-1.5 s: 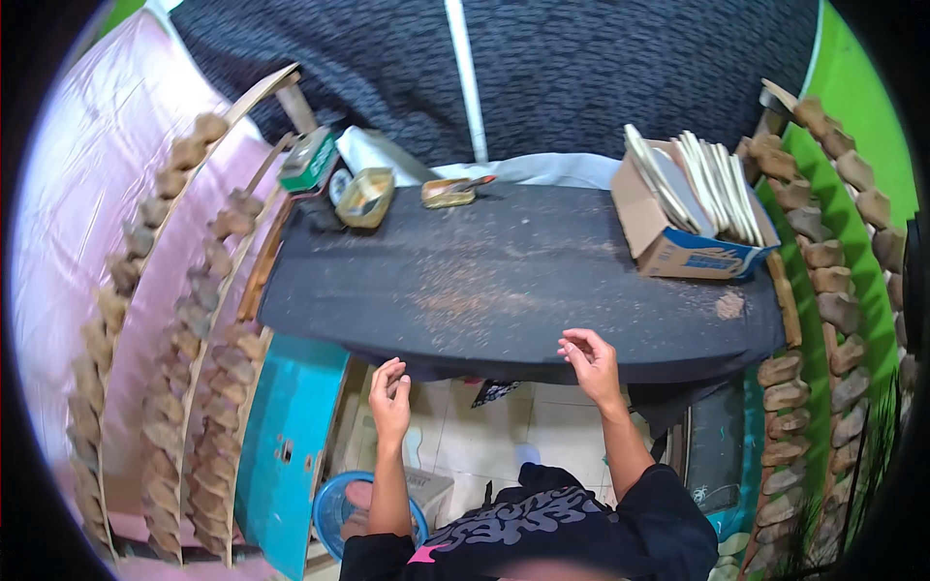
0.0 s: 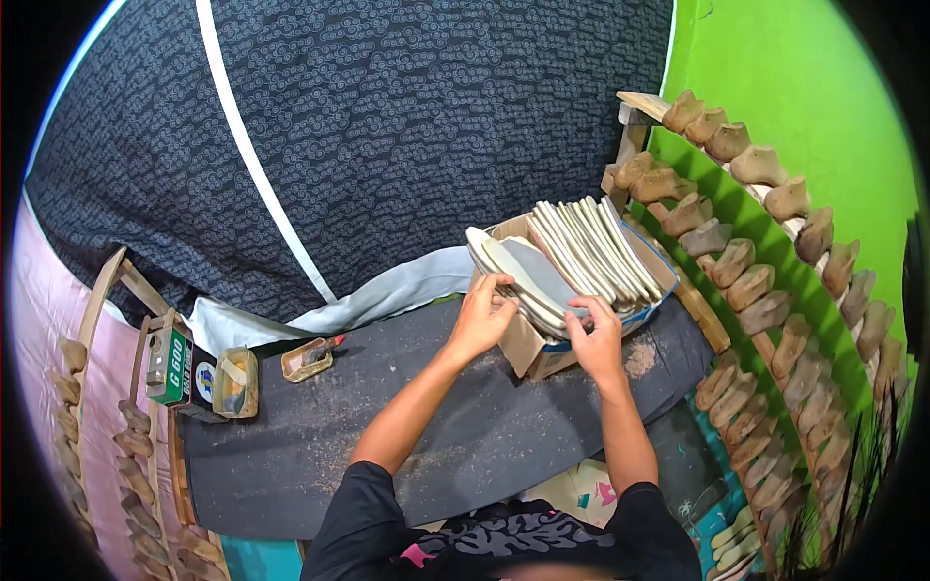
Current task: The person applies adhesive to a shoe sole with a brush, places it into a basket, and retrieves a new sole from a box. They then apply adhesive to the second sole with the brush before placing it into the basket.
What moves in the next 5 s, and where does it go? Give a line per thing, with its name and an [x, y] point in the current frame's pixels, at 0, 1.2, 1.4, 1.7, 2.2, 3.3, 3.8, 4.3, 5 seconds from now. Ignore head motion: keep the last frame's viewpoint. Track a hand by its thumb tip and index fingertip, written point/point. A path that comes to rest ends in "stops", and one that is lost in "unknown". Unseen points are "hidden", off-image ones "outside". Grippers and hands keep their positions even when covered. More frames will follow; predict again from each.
pink shoe sole: [529, 276] [495, 277] [437, 320] [343, 384] [285, 418] [281, 417] [274, 423] [287, 435] [299, 437]
glue brush with red handle: [318, 352] [318, 352] [318, 352] [318, 352] [318, 352] [309, 338] [295, 398] [301, 405] [310, 367]
left hand: [515, 301]/[513, 285] [509, 282]/[500, 264] [442, 310]/[439, 286] [327, 365]/[337, 347] [266, 403]/[278, 388] [249, 406]/[284, 385] [244, 408]/[272, 385] [254, 415]/[285, 394] [262, 415]/[301, 398]
right hand: [571, 314]/[573, 304] [548, 306]/[531, 302] [474, 351]/[460, 346] [375, 418]/[368, 411] [345, 344]/[357, 341] [318, 326]/[318, 326] [302, 378]/[301, 379] [308, 381]/[306, 382] [327, 349]/[324, 349]

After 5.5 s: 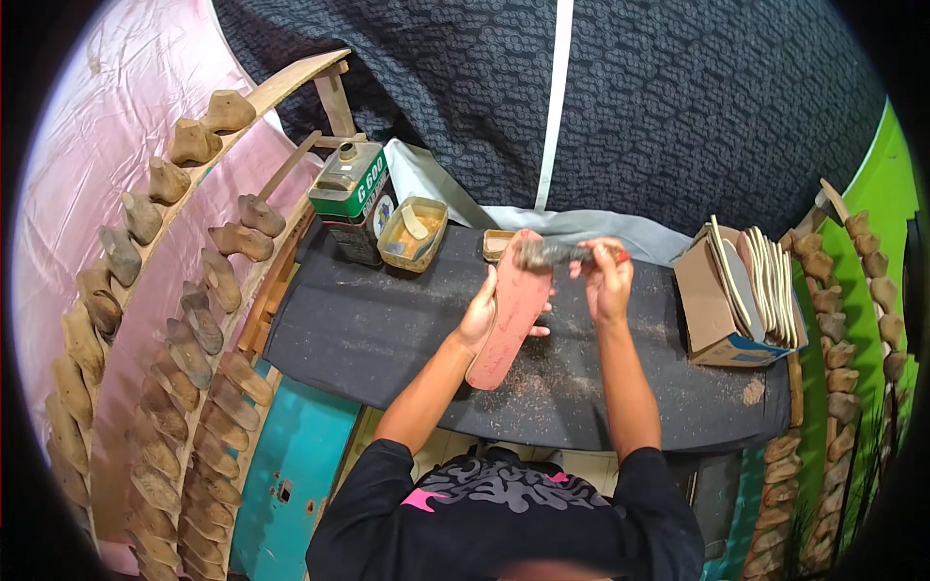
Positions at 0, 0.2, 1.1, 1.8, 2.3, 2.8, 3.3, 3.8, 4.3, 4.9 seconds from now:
pink shoe sole: [513, 309] [506, 299] [506, 281] [526, 271] [520, 265] [515, 262] [504, 258] [505, 264] [524, 287] [529, 328]
glue brush with red handle: [570, 254] [540, 310] [541, 305] [553, 318] [546, 310] [555, 299] [544, 305] [545, 334] [564, 332] [575, 336]
left hand: [488, 266]/[540, 270] [478, 255]/[530, 255] [484, 268]/[513, 256] [506, 270]/[527, 253] [503, 264]/[521, 247] [496, 259]/[515, 242] [486, 255]/[506, 239] [487, 264]/[505, 246] [507, 290]/[519, 266] [492, 286]/[543, 288]
right hand: [596, 249]/[587, 247] [571, 290]/[562, 290] [573, 296]/[565, 294] [582, 304]/[573, 305] [573, 298]/[565, 299] [581, 292]/[573, 292] [576, 297]/[566, 297] [576, 315]/[569, 316] [591, 316]/[583, 318] [599, 317]/[591, 320]

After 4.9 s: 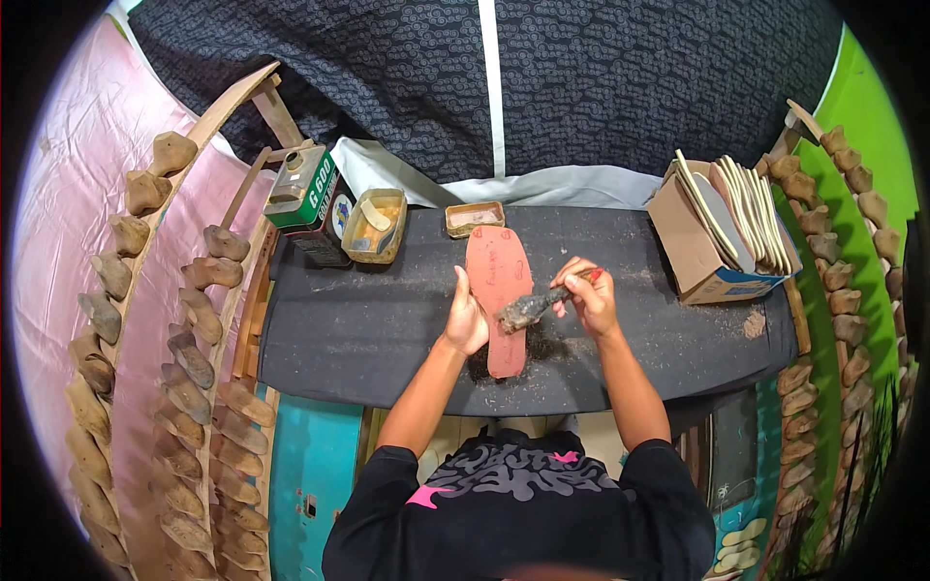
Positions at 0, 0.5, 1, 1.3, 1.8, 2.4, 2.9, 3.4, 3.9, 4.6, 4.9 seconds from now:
pink shoe sole: [501, 299] [521, 304] [550, 315] [569, 309] [591, 307] [595, 299] [588, 300] [602, 307] [617, 306] [596, 289] [604, 292]
glue brush with red handle: [546, 299] [573, 305] [601, 301] [624, 265] [649, 251] [655, 285] [647, 295] [653, 282] [662, 254] [648, 319] [659, 280]
left hand: [455, 264]/[509, 256] [481, 267]/[535, 267] [519, 270]/[570, 276] [540, 264]/[589, 270] [571, 262]/[607, 269] [565, 253]/[603, 253] [553, 257]/[597, 251] [569, 257]/[614, 254] [586, 255]/[632, 258] [560, 242]/[613, 242] [567, 239]/[617, 240]
right hand: [572, 275]/[564, 280] [597, 284]/[590, 289] [627, 281]/[619, 286] [654, 254]/[645, 255] [676, 246]/[668, 244] [678, 276]/[671, 277] [670, 281]/[662, 284] [678, 270]/[670, 272] [689, 249]/[680, 249] [669, 296]/[662, 301] [684, 268]/[676, 270]

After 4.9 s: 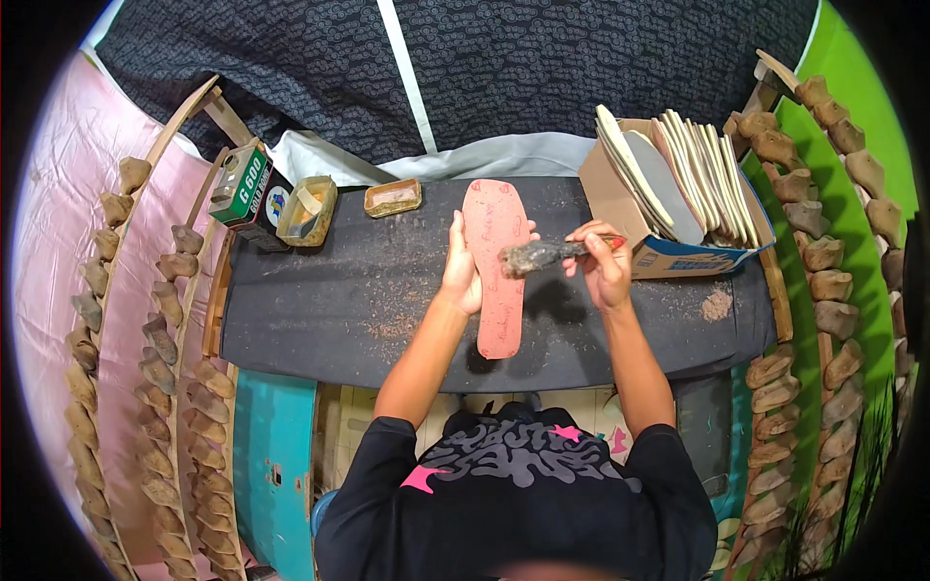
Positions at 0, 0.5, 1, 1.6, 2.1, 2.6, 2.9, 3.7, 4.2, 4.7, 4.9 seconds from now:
pink shoe sole: [498, 267] [490, 266] [484, 258] [483, 266] [474, 268] [476, 267] [474, 266] [470, 264] [460, 272] [439, 280] [414, 268]
glue brush with red handle: [558, 253] [557, 262] [554, 295] [558, 273] [546, 270] [549, 272] [550, 293] [539, 293] [506, 296] [482, 222] [459, 260]
left hand: [453, 213]/[515, 211] [446, 213]/[505, 206] [438, 211]/[492, 198] [437, 216]/[492, 207] [430, 220]/[486, 211] [429, 218]/[486, 208] unknown
right hand: [591, 239]/[581, 242] [590, 250]/[580, 253] [581, 273]/[572, 278] [587, 256]/[578, 262] [572, 254]/[563, 262] [577, 256]/[568, 263] [570, 269]/[566, 278] [560, 273]/[554, 282] [534, 263]/[530, 274] [529, 212]/[520, 214] [494, 237]/[486, 243]

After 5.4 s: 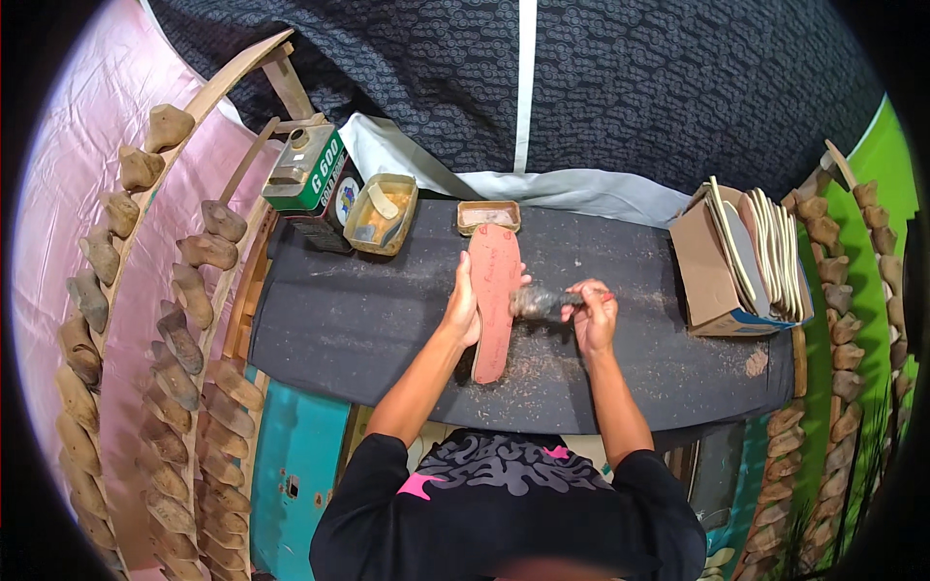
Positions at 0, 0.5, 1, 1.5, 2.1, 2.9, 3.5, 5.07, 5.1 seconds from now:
pink shoe sole: [494, 301] [454, 274] [444, 287] [462, 298] [498, 314] [516, 380] [443, 465] [415, 506] [415, 506]
glue brush with red handle: [559, 299] [497, 320] [507, 207] [512, 214] stops
left hand: [461, 251]/[510, 251] [394, 234]/[447, 220] [387, 245]/[435, 234] [411, 252]/[461, 247] [451, 272]/[507, 271] [500, 388]/[507, 372] [409, 496]/[411, 481] [396, 526]/[394, 528] [395, 526]/[392, 528]
right hand: [590, 285]/[580, 287] [513, 291]/[512, 300] [522, 197]/[520, 198] [558, 216]/[563, 208] [519, 308]/[517, 291] [546, 390]/[542, 368] [450, 483]/[436, 461] [411, 519]/[394, 507] [411, 519]/[394, 506]

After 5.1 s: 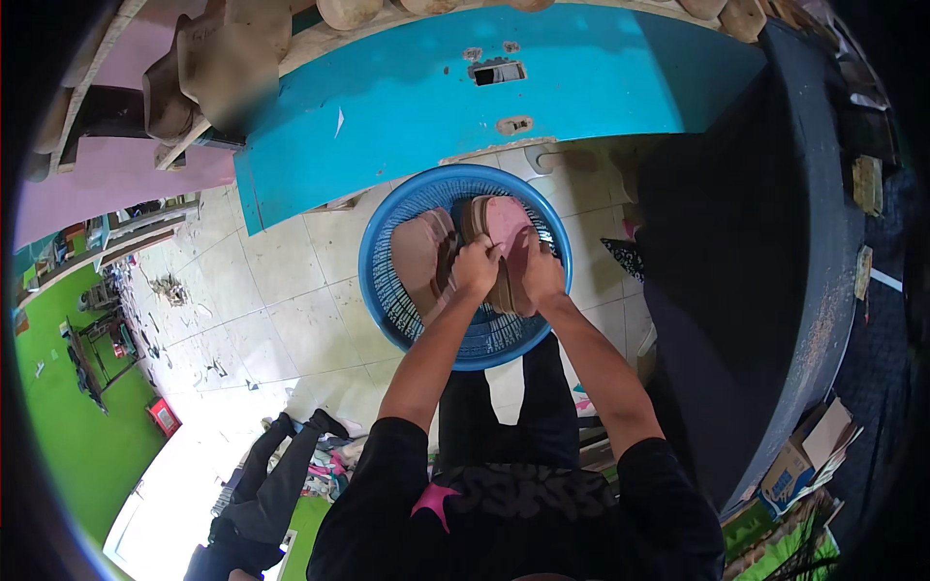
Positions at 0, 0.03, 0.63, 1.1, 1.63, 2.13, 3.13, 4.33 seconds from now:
pink shoe sole: [507, 244] [507, 244] [504, 245] [483, 239] [483, 239] hidden hidden hidden
left hand: [500, 249]/[491, 247] [500, 249]/[489, 244] [499, 250]/[493, 216] [498, 246]/[491, 212] [654, 286]/[659, 269] [832, 385]/[834, 381] [849, 410]/[851, 406] [855, 461]/[866, 445]
right hand: [532, 264]/[534, 233] [531, 264]/[534, 232] [513, 284]/[526, 254] [505, 276]/[522, 251] [697, 385]/[704, 371] [783, 480]/[788, 475] [814, 478]/[816, 479] [820, 479]/[826, 472]

